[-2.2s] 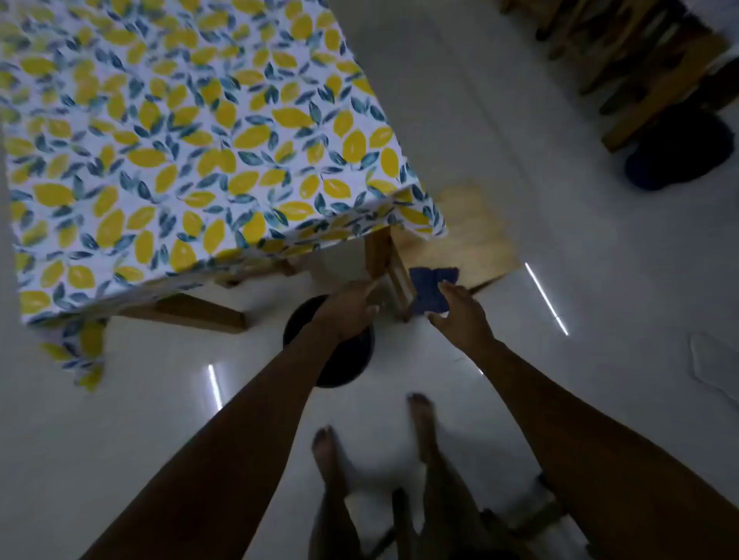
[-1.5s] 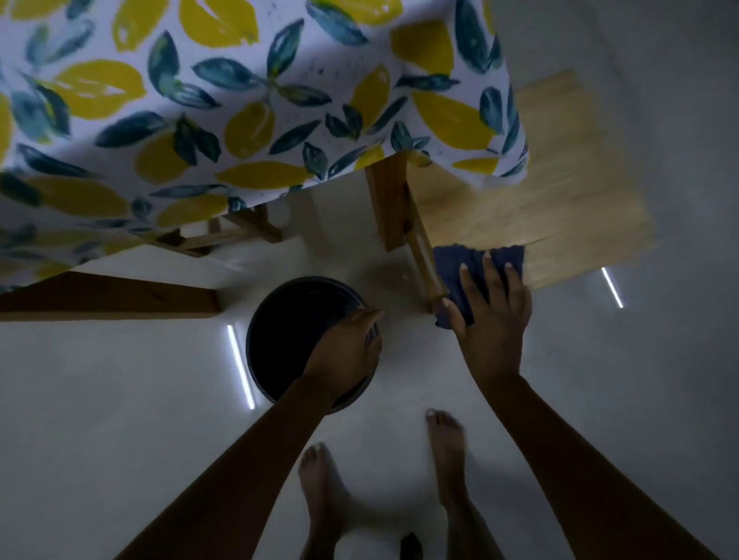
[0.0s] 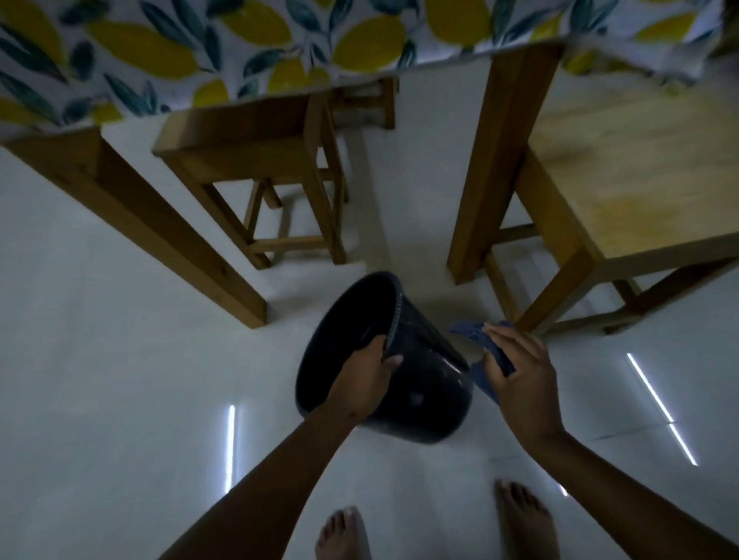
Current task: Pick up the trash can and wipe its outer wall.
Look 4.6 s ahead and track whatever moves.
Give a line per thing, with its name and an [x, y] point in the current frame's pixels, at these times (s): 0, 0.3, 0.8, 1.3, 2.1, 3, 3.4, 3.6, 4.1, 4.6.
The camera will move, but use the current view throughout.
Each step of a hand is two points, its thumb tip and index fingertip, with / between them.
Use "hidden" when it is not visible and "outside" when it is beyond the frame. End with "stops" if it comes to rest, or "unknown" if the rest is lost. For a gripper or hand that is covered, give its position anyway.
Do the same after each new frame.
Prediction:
black plastic trash can: [385, 360] [409, 404] [411, 402] [412, 403] [426, 389] [428, 392] [427, 392] [426, 392] [427, 384] [424, 400]
blue rag: [485, 352] [476, 352] [445, 364] [452, 373] [457, 360] [444, 386] [449, 391] [451, 361] [461, 356] [449, 390]
left hand: [402, 351]/[397, 339] [381, 352]/[381, 348] [384, 346]/[385, 341] [387, 344]/[387, 342] [397, 335]/[399, 329] [390, 346]/[389, 348] [393, 339]/[393, 339] [396, 335]/[397, 335] [379, 362]/[375, 372] [391, 337]/[395, 342]
right hand: [488, 356]/[486, 328] [480, 345]/[471, 330] [439, 365]/[443, 345] [445, 365]/[443, 344] [453, 353]/[454, 330] [432, 390]/[434, 357] [432, 399]/[429, 369] [443, 354]/[444, 330] [455, 350]/[461, 327] [432, 394]/[430, 361]

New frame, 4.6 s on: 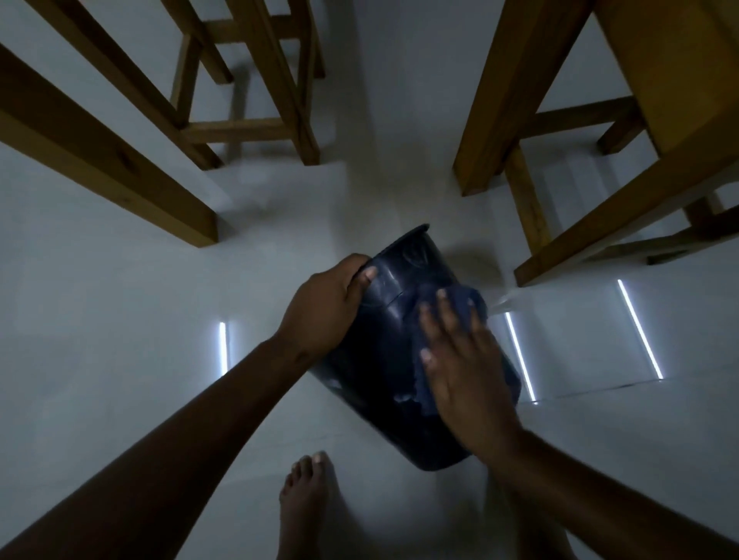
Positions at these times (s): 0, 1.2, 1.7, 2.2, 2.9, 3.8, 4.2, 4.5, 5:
black plastic trash can: [412, 349] [410, 347] [410, 360] [418, 346] [415, 349] [421, 337] [428, 337] stops
blue rag: [448, 341] [450, 353] [433, 349] [445, 319] [453, 348] [459, 304] [456, 326] [454, 342] [442, 329]
left hand: [368, 264]/[375, 271] [375, 271]/[376, 253] [387, 270]/[387, 260] [382, 265]/[393, 249] [384, 273]/[389, 261] [383, 271]/[390, 243] [385, 264]/[396, 237] [386, 261]/[397, 247] [381, 273]/[378, 279]
right hand: [425, 346]/[425, 300] [428, 363]/[427, 322] [418, 359]/[417, 310] [430, 324]/[423, 279] [433, 360]/[427, 314] [440, 308]/[445, 265] [430, 338]/[429, 288] [431, 366]/[427, 318] [426, 348]/[418, 303]

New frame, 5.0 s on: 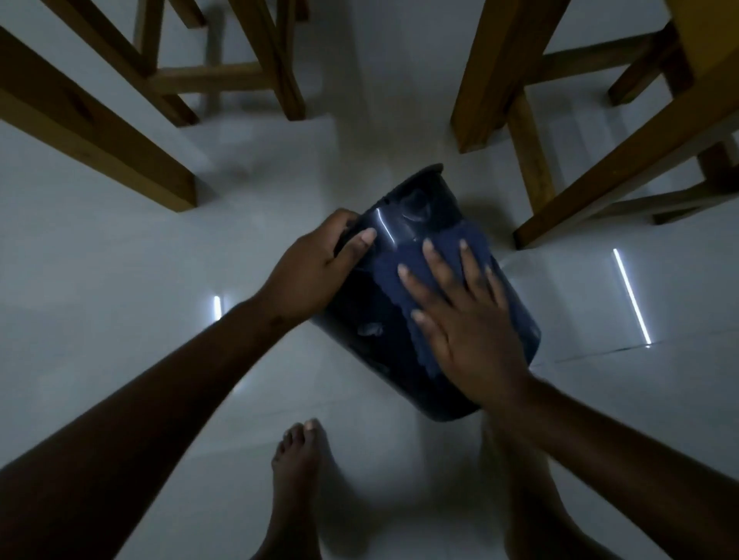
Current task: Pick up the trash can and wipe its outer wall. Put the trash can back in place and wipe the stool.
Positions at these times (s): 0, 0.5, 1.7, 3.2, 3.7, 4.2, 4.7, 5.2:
black plastic trash can: [424, 296] [426, 293] [426, 305] [431, 284] [436, 287] [439, 284] [355, 207] [368, 230]
blue rag: [436, 289] [462, 268] [453, 293] [477, 248] [479, 230] [484, 234] [546, 232] [662, 233]
left hand: [368, 227]/[366, 235] [383, 216]/[383, 219] [390, 211]/[382, 226] [365, 225]/[366, 245] [377, 218]/[381, 235] [392, 199]/[388, 229] [387, 293]/[385, 290] [432, 362]/[415, 310]
right hand: [419, 310]/[410, 261] [439, 276]/[437, 227] [424, 313]/[415, 261] [471, 243]/[476, 202] [479, 223]/[484, 188] [487, 246]/[475, 210] [541, 245]/[551, 196] [621, 256]/[644, 188]

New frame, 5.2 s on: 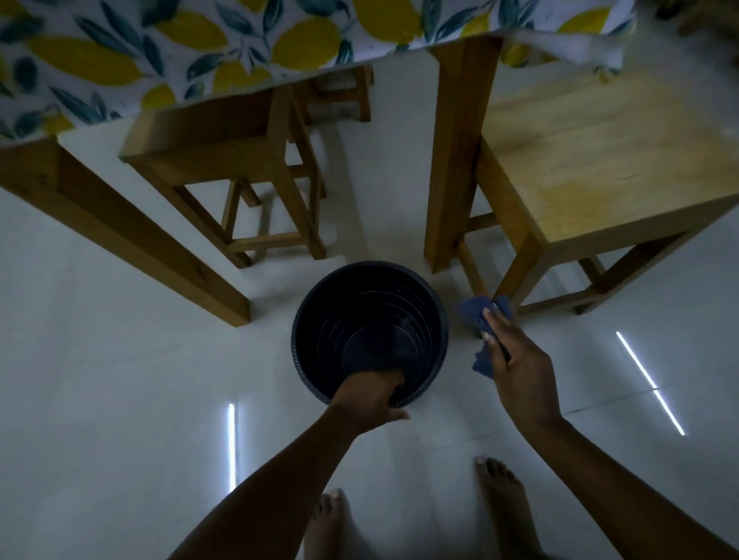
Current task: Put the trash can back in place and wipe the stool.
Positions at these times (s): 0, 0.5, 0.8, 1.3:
blue rag: [487, 330] [648, 145] [583, 197] [628, 84]
left hand: [412, 412]/[401, 381] [489, 275]/[481, 267] [495, 251]/[491, 242] [468, 75]/[459, 37]
right hand: [485, 341]/[487, 310] [631, 168]/[647, 122] [544, 221]/[549, 194] [530, 45]/[521, 45]

